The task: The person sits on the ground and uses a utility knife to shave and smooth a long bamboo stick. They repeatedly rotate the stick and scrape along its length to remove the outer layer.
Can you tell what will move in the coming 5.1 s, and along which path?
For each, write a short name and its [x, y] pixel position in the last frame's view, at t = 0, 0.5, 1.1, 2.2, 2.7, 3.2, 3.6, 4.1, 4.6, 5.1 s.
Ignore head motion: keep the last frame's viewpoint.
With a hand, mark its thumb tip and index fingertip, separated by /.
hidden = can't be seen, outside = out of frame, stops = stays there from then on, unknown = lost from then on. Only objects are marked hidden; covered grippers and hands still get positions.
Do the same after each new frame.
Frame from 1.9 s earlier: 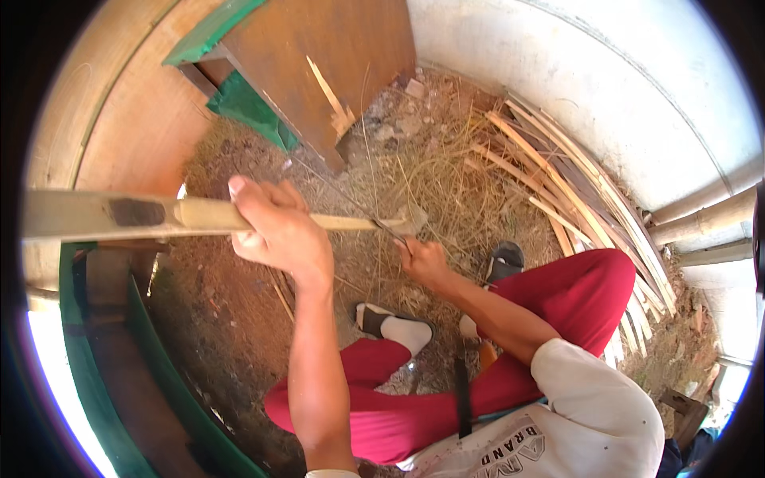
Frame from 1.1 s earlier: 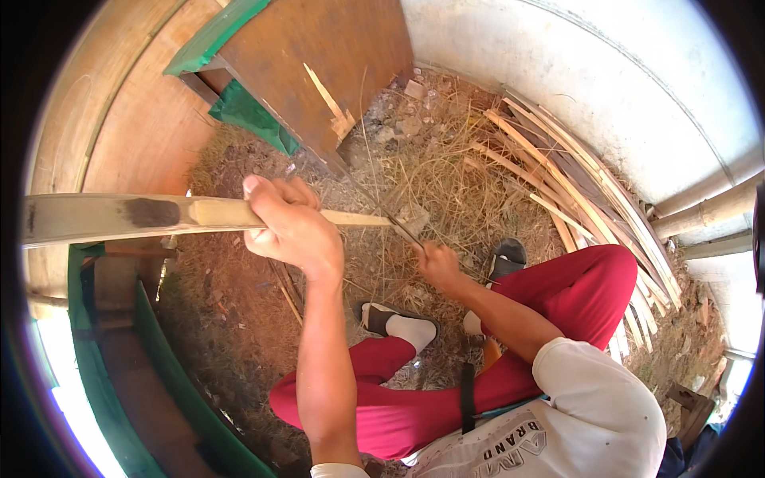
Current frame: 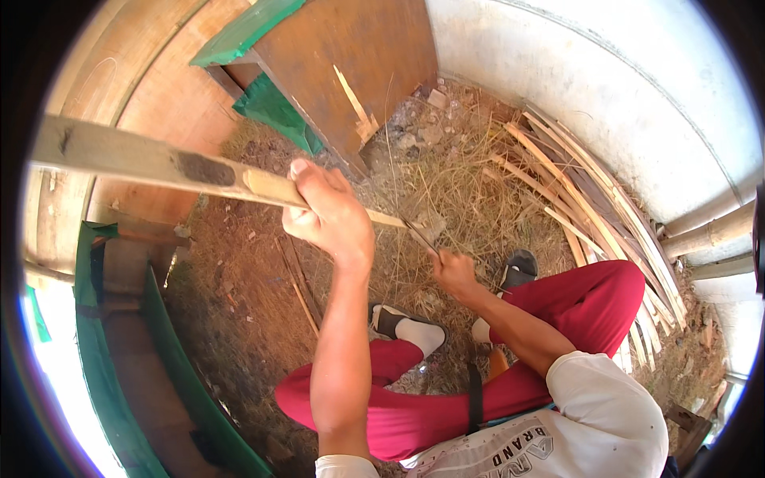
long flat bamboo stick: [275, 189] [266, 188] [264, 172] [257, 195] [258, 251] [243, 294] [260, 291] [299, 282] [305, 290] [310, 301]
dark metal machete: [416, 233] [417, 228] [430, 222] [447, 254] [450, 243] [472, 225] [641, 228] hidden hidden hidden
left hand: [296, 160]/[321, 198] [293, 157]/[317, 196] [290, 146]/[315, 181] [286, 162]/[309, 201] [120, 260]/[160, 293] [116, 350]/[143, 366] [139, 352]/[161, 363] [170, 347]/[191, 358] [185, 353]/[205, 363] [198, 351]/[217, 361]
right hand: [435, 251]/[444, 262] [433, 253]/[441, 263] [450, 256]/[454, 272] [466, 273]/[474, 280] [470, 275]/[477, 279] [513, 233]/[532, 234] [650, 286]/[638, 306] [574, 364]/[569, 371] [622, 346]/[626, 342] [529, 412]/[536, 399]

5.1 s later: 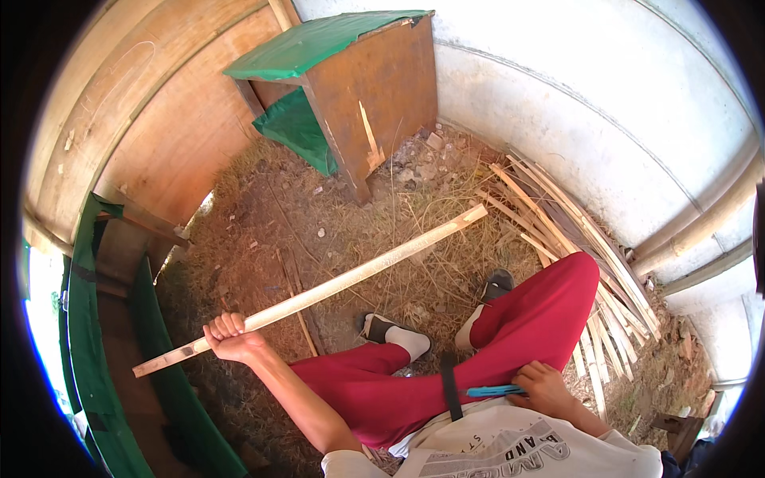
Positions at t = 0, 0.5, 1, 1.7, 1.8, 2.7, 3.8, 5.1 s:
long flat bamboo stick: [317, 293] [319, 303] [341, 291] [315, 226] [320, 175] [441, 229] [432, 257] [433, 274]
blue utility knife: [495, 391] [554, 301] [436, 271] [451, 247] [458, 235] [446, 233] [452, 312] [446, 292]
left hand: [203, 326]/[221, 339] [212, 332]/[229, 345] [247, 310]/[265, 323] [306, 284]/[306, 284] [298, 303]/[302, 307] [416, 334]/[430, 346] [429, 332]/[441, 336] [407, 385]/[422, 390]
right hand: [512, 398]/[517, 385] [552, 329]/[553, 316] [444, 269]/[433, 249] [435, 260]/[443, 242] [435, 250]/[445, 237] [442, 239]/[441, 244] [453, 319]/[456, 312] [447, 298]/[452, 290]

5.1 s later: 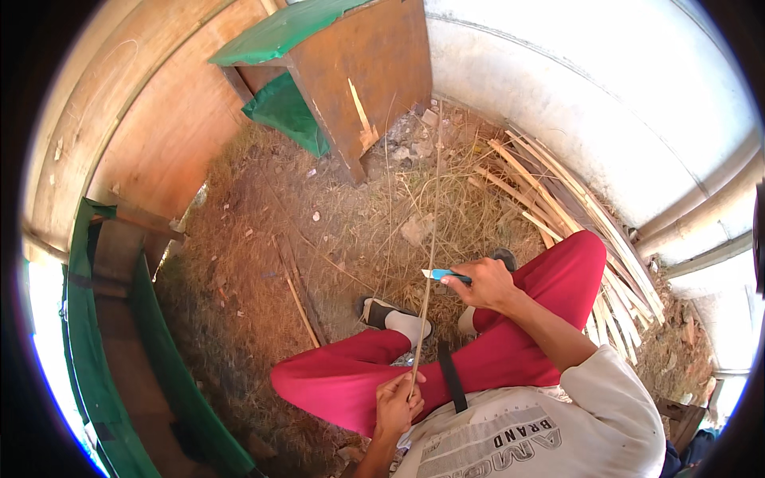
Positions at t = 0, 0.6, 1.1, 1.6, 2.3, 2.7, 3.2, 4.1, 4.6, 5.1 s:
long flat bamboo stick: [432, 257] [418, 263] [421, 270] [427, 279] [420, 280] [421, 280] [421, 279] [376, 282] [373, 276] [371, 292]
blue utility knife: [446, 275] [438, 253] [445, 221] [457, 199] [451, 200] [450, 201] [455, 201] [455, 200] [465, 201] [463, 218]
left hand: [408, 374]/[423, 380] [391, 397]/[406, 402] [385, 423]/[391, 421] [371, 440]/[379, 439] [370, 448]/[376, 447] [370, 447]/[376, 446] [363, 449]/[366, 447] [250, 447]/[249, 438] [222, 422]/[216, 416] [208, 420]/[203, 413]
right hand: [447, 282]/[451, 273] [437, 257]/[446, 250] [442, 234]/[451, 230] [455, 203]/[463, 201] [448, 203]/[456, 200] [448, 203]/[456, 201] [450, 207]/[458, 204] [456, 209]/[444, 201] [471, 212]/[456, 203] [473, 231]/[455, 227]

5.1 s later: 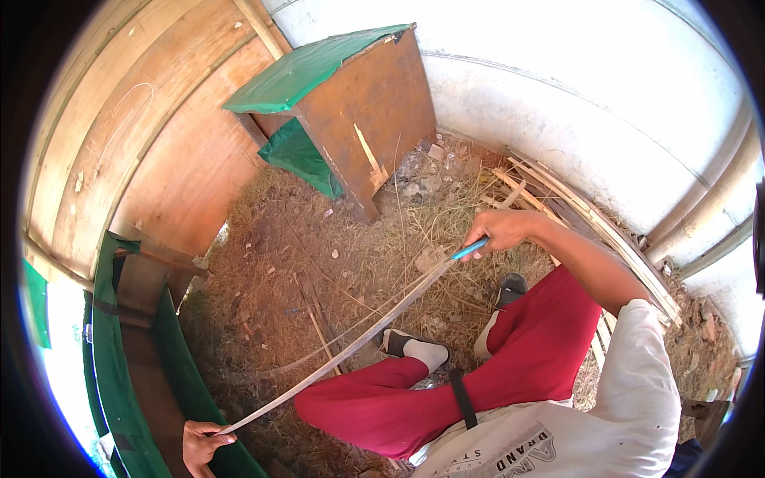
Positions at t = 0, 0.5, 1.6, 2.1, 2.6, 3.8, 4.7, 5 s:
long flat bamboo stick: [385, 320] [374, 312] hidden [265, 227] [277, 188] [328, 159] [328, 149] [315, 143]
dark metal machete: hidden hidden hidden hidden hidden [630, 296] [469, 254] [456, 247]
blue utility knife: [469, 249] [462, 241] [509, 386] stops
right hand: [478, 260]/[461, 257] [488, 239]/[481, 243] [562, 329]/[561, 324] [552, 380]/[554, 380] [561, 380]/[560, 384] [629, 344]/[625, 348] [524, 291]/[527, 287] [514, 281]/[521, 278]

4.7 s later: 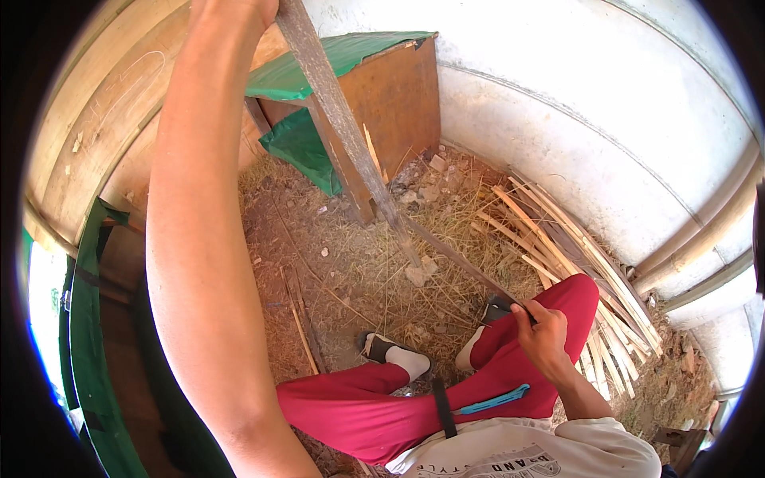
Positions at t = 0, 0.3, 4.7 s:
dark metal machete: [466, 266] [454, 259] [429, 264]
right hand: [517, 308]/[520, 304] [509, 297]/[514, 296] [451, 289]/[460, 300]

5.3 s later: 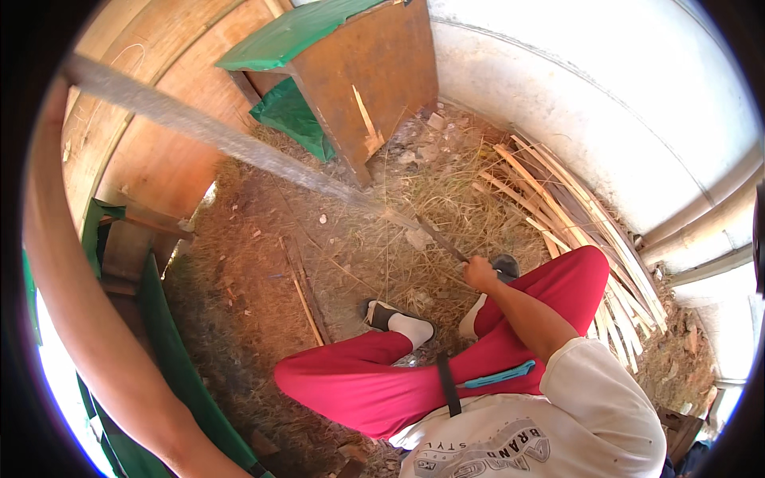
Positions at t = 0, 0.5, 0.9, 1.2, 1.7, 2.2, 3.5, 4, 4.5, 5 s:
long flat bamboo stick: hidden hidden hidden [285, 245] [316, 241] [347, 234] [330, 257] [341, 253] [397, 252] [400, 260]
dark metal machete: [442, 241] [415, 251] [506, 213] [633, 225] hidden hidden hidden hidden hidden hidden
blue utility knife: [500, 375] [500, 375] [500, 375] [500, 375] [500, 375] [500, 375] [500, 375] [497, 383] [451, 248] [442, 232]
right hand: [464, 262]/[471, 271] [449, 264]/[458, 270] [549, 237]/[554, 245] [637, 276]/[625, 294] [561, 371]/[556, 384] [574, 365]/[572, 375] [650, 348]/[660, 293] [513, 383]/[501, 374] [431, 230]/[424, 231] [426, 204]/[411, 210]

